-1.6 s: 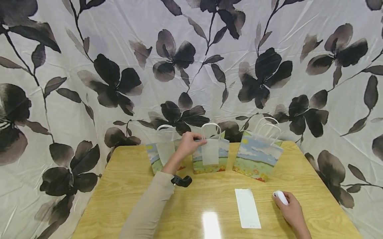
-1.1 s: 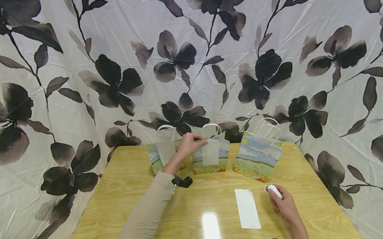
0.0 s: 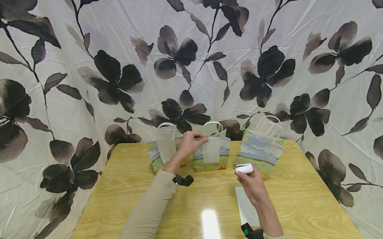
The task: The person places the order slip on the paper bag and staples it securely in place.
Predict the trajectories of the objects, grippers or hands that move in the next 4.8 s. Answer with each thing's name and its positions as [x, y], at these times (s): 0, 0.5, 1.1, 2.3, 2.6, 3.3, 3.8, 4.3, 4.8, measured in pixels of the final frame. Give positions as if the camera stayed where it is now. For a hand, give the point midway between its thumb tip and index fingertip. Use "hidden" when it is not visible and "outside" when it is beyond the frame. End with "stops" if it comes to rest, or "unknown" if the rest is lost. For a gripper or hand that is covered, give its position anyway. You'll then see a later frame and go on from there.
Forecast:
small white stapler: [244, 169] [232, 157] [220, 153] [213, 132] [214, 133] stops
right hand: [233, 167] [224, 155] [212, 153] [205, 133] [206, 134] stops

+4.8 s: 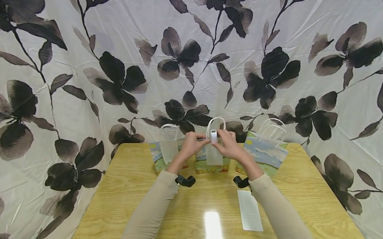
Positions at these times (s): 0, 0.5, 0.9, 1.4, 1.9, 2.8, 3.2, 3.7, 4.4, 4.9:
small white stapler: [214, 136] [215, 137] [215, 136] [215, 136] [217, 137] [255, 155] [267, 172] [283, 185] [287, 191] [291, 189]
left hand: [204, 139] [205, 140] [205, 139] [205, 139] [205, 140] [205, 137] [204, 131] [202, 151] [208, 194] [210, 197]
right hand: [206, 138] [207, 140] [205, 138] [206, 139] [207, 138] [243, 152] [254, 169] [269, 180] [283, 183] [279, 184]

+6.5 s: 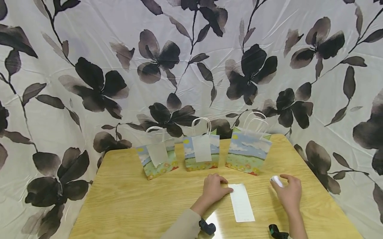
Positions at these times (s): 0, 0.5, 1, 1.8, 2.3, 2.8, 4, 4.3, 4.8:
white paper order slip: [241, 202] [241, 202] [235, 200] [237, 184] [244, 165] [251, 151] stops
left hand: [225, 185] [224, 185] [222, 181] [229, 168] [236, 152] [241, 139] [239, 137] stops
right hand: [269, 178] [259, 179] [252, 181] [249, 182] [251, 183] [252, 184] [250, 184] [253, 178] [266, 165]

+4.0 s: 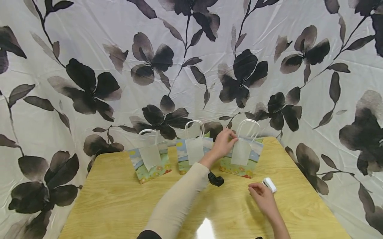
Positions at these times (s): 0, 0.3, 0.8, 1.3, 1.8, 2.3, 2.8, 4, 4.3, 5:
small white stapler: [269, 185] [269, 185] [269, 185] [269, 185] [269, 185] [269, 185] [269, 185] [271, 178] [266, 175] [270, 167]
right hand: [242, 185] [245, 180] [258, 166] [248, 144] [244, 144] [243, 146] [258, 148] [262, 175] [260, 167] [256, 163]

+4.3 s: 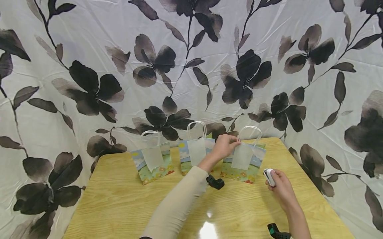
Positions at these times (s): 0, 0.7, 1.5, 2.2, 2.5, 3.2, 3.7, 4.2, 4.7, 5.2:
small white stapler: [270, 177] [274, 169] [254, 150] [250, 146] [247, 143] stops
right hand: [263, 169] [259, 165] [241, 149] [239, 146] stops

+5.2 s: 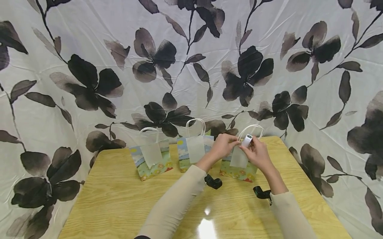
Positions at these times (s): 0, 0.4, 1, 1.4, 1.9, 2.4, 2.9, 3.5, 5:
small white stapler: [247, 141] [248, 139] [247, 140] [247, 140] [249, 143] [249, 144] [254, 147] [254, 152] [248, 142]
right hand: [236, 144] [237, 142] [237, 141] [236, 142] [238, 143] [238, 142] [243, 143] [243, 149] [239, 143]

